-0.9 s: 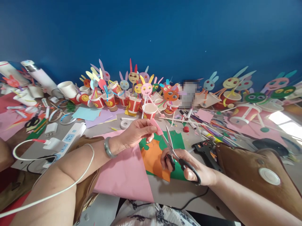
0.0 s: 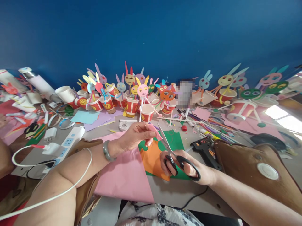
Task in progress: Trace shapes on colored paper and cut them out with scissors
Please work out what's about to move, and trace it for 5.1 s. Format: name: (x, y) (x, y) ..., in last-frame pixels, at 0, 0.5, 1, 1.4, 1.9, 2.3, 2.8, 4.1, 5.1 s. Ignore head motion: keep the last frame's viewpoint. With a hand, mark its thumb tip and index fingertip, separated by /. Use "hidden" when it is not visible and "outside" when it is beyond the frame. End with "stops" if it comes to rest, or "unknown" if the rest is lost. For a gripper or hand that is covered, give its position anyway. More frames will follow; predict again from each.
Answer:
black-handled scissors: (173, 155) (172, 155) (170, 154) (171, 153) (173, 137) (172, 139) (177, 136) (175, 136) (174, 137)
small pink paper piece: (155, 132) (155, 131) (156, 133) (157, 136) (160, 150) (161, 153) (163, 147) (162, 142) (161, 140)
left hand: (157, 133)/(156, 137) (157, 132)/(155, 135) (158, 135)/(156, 139) (160, 137)/(156, 141) (166, 151)/(158, 150) (167, 154)/(160, 155) (168, 153)/(159, 152) (164, 139)/(160, 145) (166, 142)/(161, 147)
right hand: (192, 170)/(176, 173) (186, 165)/(177, 174) (182, 161)/(176, 173) (181, 159)/(178, 172) (163, 146)/(164, 149) (161, 148)/(165, 152) (165, 142)/(167, 146) (162, 145)/(165, 148) (162, 146)/(168, 151)

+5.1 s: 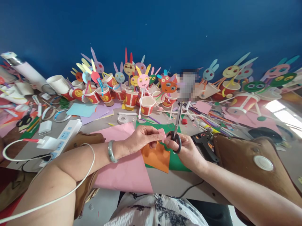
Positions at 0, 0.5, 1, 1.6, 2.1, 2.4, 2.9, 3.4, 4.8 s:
black-handled scissors: (176, 130) (176, 130) (176, 131) (176, 128) (175, 130) (175, 130) (186, 122) (185, 122) (183, 125)
small pink paper piece: (162, 134) (162, 133) (162, 134) (162, 141) (162, 143) (163, 143) (169, 136) (170, 133) (170, 132)
left hand: (168, 135)/(162, 140) (168, 135)/(162, 139) (165, 135)/(161, 140) (169, 138)/(160, 146) (171, 143)/(160, 146) (170, 142)/(161, 146) (171, 155)/(164, 156) (167, 159)/(158, 159) (113, 120)/(110, 129)
right hand: (163, 140)/(168, 144) (163, 139)/(168, 144) (162, 140)/(167, 142) (165, 136)/(168, 142) (163, 139)/(167, 143) (163, 139)/(166, 142) (171, 132)/(173, 134) (172, 132)/(174, 131) (174, 130)/(176, 132)

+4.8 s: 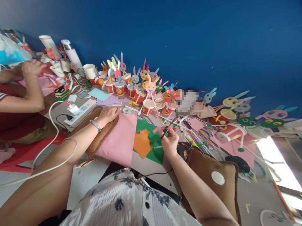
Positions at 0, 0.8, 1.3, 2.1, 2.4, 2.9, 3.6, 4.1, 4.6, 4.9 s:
black-handled scissors: (168, 128) (168, 123) (160, 124) (161, 127) (161, 126) (160, 128) (159, 128) (159, 130) stops
small pink paper piece: (157, 130) (155, 128) (152, 128) (151, 131) (149, 128) (150, 129) (150, 130) (151, 130) (150, 132) (150, 134)
left hand: (120, 109)/(116, 114) (152, 130)/(152, 125) (152, 127)/(149, 130) (153, 130)/(148, 132) (153, 126)/(148, 131) (152, 128)/(147, 132) (151, 128)/(147, 131) (151, 129)/(149, 130) (150, 131)/(150, 132) (148, 133)/(150, 134)
right hand: (160, 130)/(161, 132) (156, 127)/(159, 128) (151, 126)/(152, 131) (151, 130)/(153, 134) (151, 130)/(152, 134) (150, 132)/(151, 135) (149, 132)/(150, 135) (148, 135)/(151, 137) stops

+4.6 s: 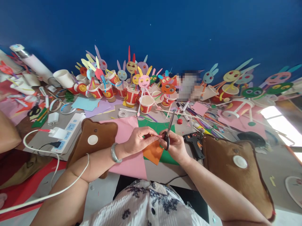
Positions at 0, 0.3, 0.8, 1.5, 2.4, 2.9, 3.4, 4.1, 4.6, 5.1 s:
black-handled scissors: (168, 132) (171, 132) (175, 131) (175, 133) (175, 134) (176, 135) (177, 135) (176, 135) (174, 133) (172, 136)
small pink paper piece: (159, 137) (160, 140) (160, 139) (162, 145) (162, 148) (162, 146) (161, 143) (160, 139) stops
left hand: (159, 137)/(159, 138) (159, 141)/(160, 141) (158, 140)/(159, 140) (160, 147)/(161, 147) (160, 148)/(162, 149) (160, 149)/(161, 150) (160, 145)/(160, 145) (160, 141)/(157, 142) stops
right hand: (157, 140)/(161, 140) (157, 142)/(161, 141) (161, 140)/(163, 140) (165, 143)/(165, 146) (166, 147)/(165, 149) (164, 146)/(164, 148) (163, 145)/(165, 143) (161, 142)/(159, 140) (159, 143)/(163, 142) (157, 144)/(163, 143)

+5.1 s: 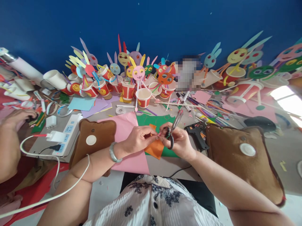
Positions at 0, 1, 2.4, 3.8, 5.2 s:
black-handled scissors: (172, 129) (174, 128) (165, 127) (167, 125) (156, 135)
small pink paper piece: (159, 135) (157, 134) (155, 133) (156, 127) (148, 121)
left hand: (159, 137)/(156, 138) (158, 136)/(156, 137) (155, 128)/(153, 129) (157, 129)/(154, 131) (148, 122)/(146, 127)
right hand: (157, 139)/(163, 138) (157, 137)/(163, 138) (155, 137)/(159, 138) (156, 133)/(160, 136) (153, 147)/(157, 144)

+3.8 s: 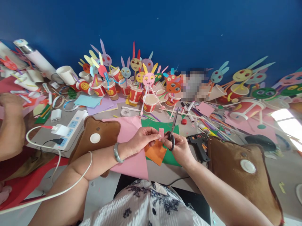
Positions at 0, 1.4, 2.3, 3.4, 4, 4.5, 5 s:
black-handled scissors: (172, 132) (160, 141) (161, 139) (162, 140) stops
small pink paper piece: (161, 133) (154, 126) (155, 126) stops
left hand: (163, 135)/(159, 137) (155, 127)/(152, 131) (155, 128)/(153, 133) (155, 128)/(152, 132) stops
right hand: (160, 139)/(163, 142) (157, 152)/(160, 149) (157, 148)/(162, 149) (162, 149)/(165, 150) (162, 151)/(164, 150) stops

